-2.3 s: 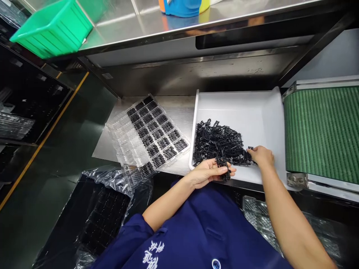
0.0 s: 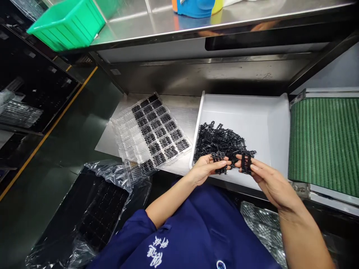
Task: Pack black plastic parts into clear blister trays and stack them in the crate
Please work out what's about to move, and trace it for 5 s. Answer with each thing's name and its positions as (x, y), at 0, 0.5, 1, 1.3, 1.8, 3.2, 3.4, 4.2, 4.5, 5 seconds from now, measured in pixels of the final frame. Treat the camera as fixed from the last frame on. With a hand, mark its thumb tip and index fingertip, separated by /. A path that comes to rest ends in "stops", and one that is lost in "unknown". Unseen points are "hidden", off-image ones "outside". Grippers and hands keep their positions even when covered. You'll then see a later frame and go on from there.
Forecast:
first stack of black plastic parts: (220, 164) (225, 161) (225, 164) (223, 163) (222, 168) (253, 165) (251, 161) (231, 164) (204, 160) (169, 161)
left hand: (229, 162)/(227, 159) (233, 165)/(230, 159) (235, 165)/(234, 160) (231, 161)/(231, 159) (225, 161)/(227, 164) (281, 170)/(274, 164) (279, 167)/(270, 159) (240, 169)/(242, 160) (203, 166)/(209, 157) (152, 169)/(162, 158)
right hand: (247, 164)/(235, 158) (233, 171)/(232, 157) (237, 170)/(230, 160) (256, 154)/(261, 154) (236, 170)/(227, 161) outside unknown

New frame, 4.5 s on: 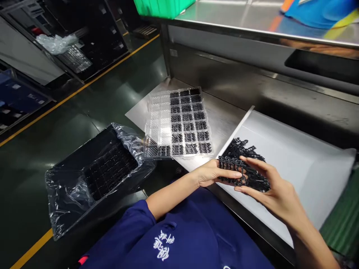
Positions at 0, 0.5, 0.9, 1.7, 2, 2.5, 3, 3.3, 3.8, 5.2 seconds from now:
first stack of black plastic parts: (231, 170) (192, 155) (172, 154) (179, 152) (179, 152) (179, 152) (179, 152) (179, 152) hidden hidden
left hand: (244, 177)/(245, 171) (186, 155)/(193, 149) (164, 149)/(164, 139) (152, 132)/(157, 134) (147, 133)/(150, 133) (153, 140)/(158, 142) (154, 143)/(158, 145) (152, 143)/(155, 144) (153, 141)/(156, 144) (151, 145)/(153, 149)
right hand: (238, 187)/(246, 159) (193, 153)/(194, 147) (165, 147)/(166, 148) (174, 142)/(175, 140) (183, 149)/(185, 151) (177, 146)/(180, 143) (174, 147)/(174, 146) (174, 147)/(173, 147) (152, 153)/(148, 142) (163, 142)/(169, 141)

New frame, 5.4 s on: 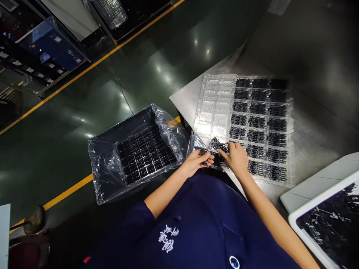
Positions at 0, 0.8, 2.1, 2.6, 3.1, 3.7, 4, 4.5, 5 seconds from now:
second stack of black plastic parts: (205, 157) (200, 136) (189, 141) (219, 133) (219, 137) (230, 153) (332, 220) outside outside
left hand: (211, 152)/(209, 155) (205, 137)/(205, 137) (198, 141)/(194, 142) (231, 138)/(224, 138) (223, 142)/(220, 137) (248, 162)/(226, 155) outside/(312, 213) outside unknown

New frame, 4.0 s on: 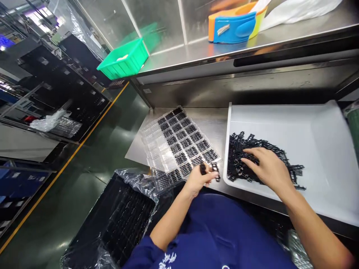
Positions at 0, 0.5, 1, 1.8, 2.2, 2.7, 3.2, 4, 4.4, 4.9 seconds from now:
second stack of black plastic parts: (206, 170) (281, 185) (309, 186) (298, 169) (299, 174) (307, 174) (308, 171) (295, 155) (303, 155) (312, 163)
black plastic part: hidden outside outside outside outside (325, 181) hidden hidden hidden hidden
black plastic part: hidden outside outside outside outside outside outside outside (318, 155) hidden
left hand: (219, 174)/(205, 173) (283, 170)/(290, 181) (330, 182)/(324, 186) (319, 172)/(315, 174) (320, 174)/(310, 180) (331, 176)/(323, 180) (322, 167)/(325, 175) (314, 147)/(308, 151) (330, 154)/(321, 156) (339, 167)/(335, 169)
right hand: (241, 158)/(240, 154) (298, 194)/(296, 187) (314, 203)/(322, 205) (303, 186)/(314, 179) outside (343, 183)/(328, 180) (317, 184)/(320, 155) outside (313, 169)/(317, 157) (322, 181)/(329, 147)

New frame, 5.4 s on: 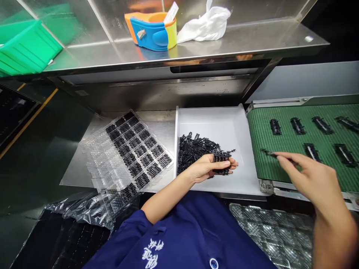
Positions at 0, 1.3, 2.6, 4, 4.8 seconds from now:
second stack of black plastic parts: (222, 163) (226, 164) (190, 174) (120, 200) (122, 187)
left hand: (233, 164)/(234, 162) (239, 169)/(239, 165) (194, 174)/(197, 167) (117, 205)/(116, 185) (88, 208)/(102, 190)
right hand: (277, 157)/(271, 157) (259, 139)/(265, 133) (200, 188)/(197, 173) (113, 202)/(120, 198) (122, 193)/(121, 178)

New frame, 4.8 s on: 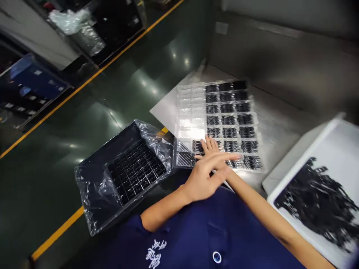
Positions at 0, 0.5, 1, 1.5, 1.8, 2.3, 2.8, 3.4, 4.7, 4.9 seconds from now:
second stack of black plastic parts: (204, 149) (201, 143) stops
right hand: (197, 153)/(200, 139) outside outside outside outside (352, 221)/(352, 209) outside outside outside outside

